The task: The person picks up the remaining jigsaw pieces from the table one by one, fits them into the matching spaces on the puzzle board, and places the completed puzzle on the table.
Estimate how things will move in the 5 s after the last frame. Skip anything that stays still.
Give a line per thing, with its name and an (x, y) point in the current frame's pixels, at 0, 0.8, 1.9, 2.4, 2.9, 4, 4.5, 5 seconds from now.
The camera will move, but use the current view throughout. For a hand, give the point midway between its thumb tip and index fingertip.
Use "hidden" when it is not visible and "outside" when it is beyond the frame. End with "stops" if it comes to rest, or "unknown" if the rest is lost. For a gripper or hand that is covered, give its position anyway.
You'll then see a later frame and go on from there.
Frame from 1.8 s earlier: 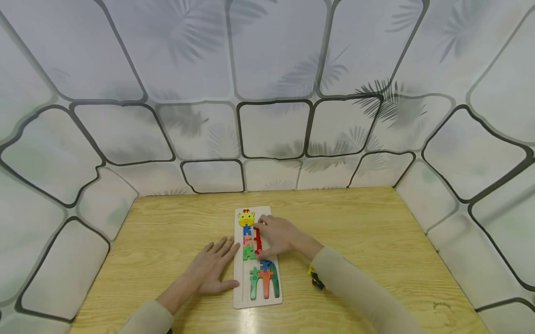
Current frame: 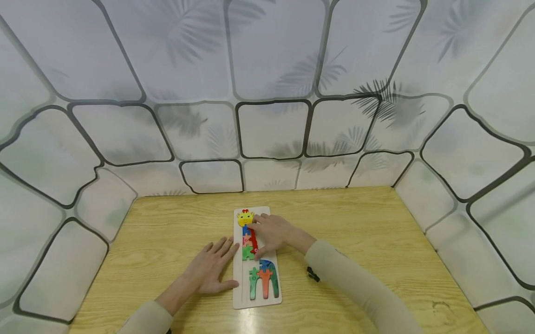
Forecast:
right hand: (249, 242) (249, 242) (249, 242) (249, 242) (251, 242) (259, 242) (265, 246) (273, 249)

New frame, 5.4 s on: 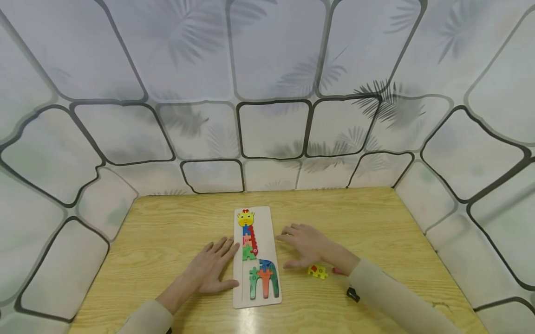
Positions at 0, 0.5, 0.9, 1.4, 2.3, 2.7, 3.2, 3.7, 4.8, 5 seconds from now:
right hand: (279, 251) (286, 253) (293, 254) (300, 256) (312, 266) (314, 270) (317, 273) stops

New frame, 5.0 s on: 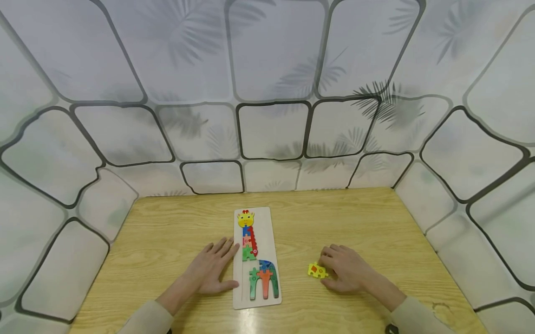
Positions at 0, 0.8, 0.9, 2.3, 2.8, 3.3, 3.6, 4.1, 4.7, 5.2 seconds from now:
yellow giraffe body puzzle piece: (318, 271) (316, 270) (315, 269) (298, 269) (291, 267) (281, 268) (277, 267) (270, 267) (264, 267) (259, 267)
right hand: (319, 273) (318, 271) (318, 271) (302, 270) (294, 267) (285, 268) (280, 267) (274, 267) (267, 267) (262, 267)

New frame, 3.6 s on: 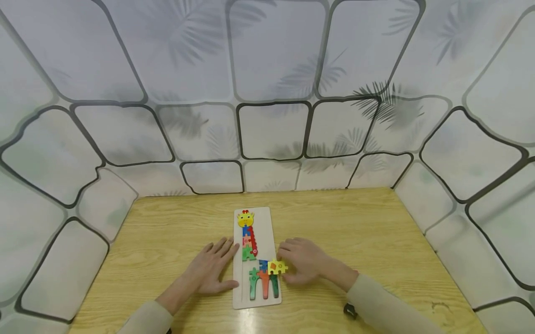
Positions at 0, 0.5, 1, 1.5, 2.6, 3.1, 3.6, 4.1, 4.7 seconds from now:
yellow giraffe body puzzle piece: (277, 267) (270, 266) (264, 267) (259, 267) (252, 264) stops
right hand: (280, 267) (273, 267) (267, 267) (262, 267) (255, 264) stops

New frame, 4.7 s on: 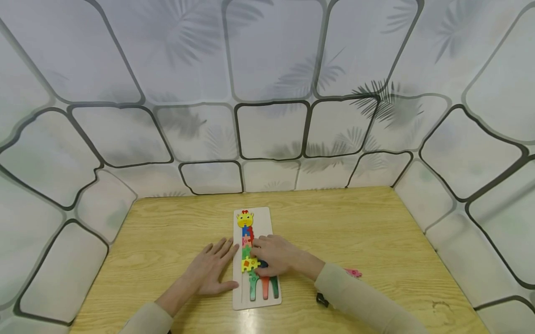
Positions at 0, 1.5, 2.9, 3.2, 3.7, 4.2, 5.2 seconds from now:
right hand: (253, 265) (256, 264) (258, 265) (262, 264) (269, 265) (278, 264) (300, 261)

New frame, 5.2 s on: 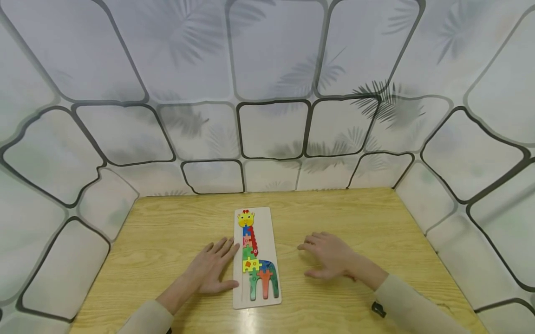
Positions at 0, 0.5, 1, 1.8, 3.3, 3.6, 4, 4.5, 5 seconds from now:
right hand: (300, 260) (309, 255) (319, 255) (334, 263) (350, 275) (351, 275) (351, 274) (351, 272) (352, 268)

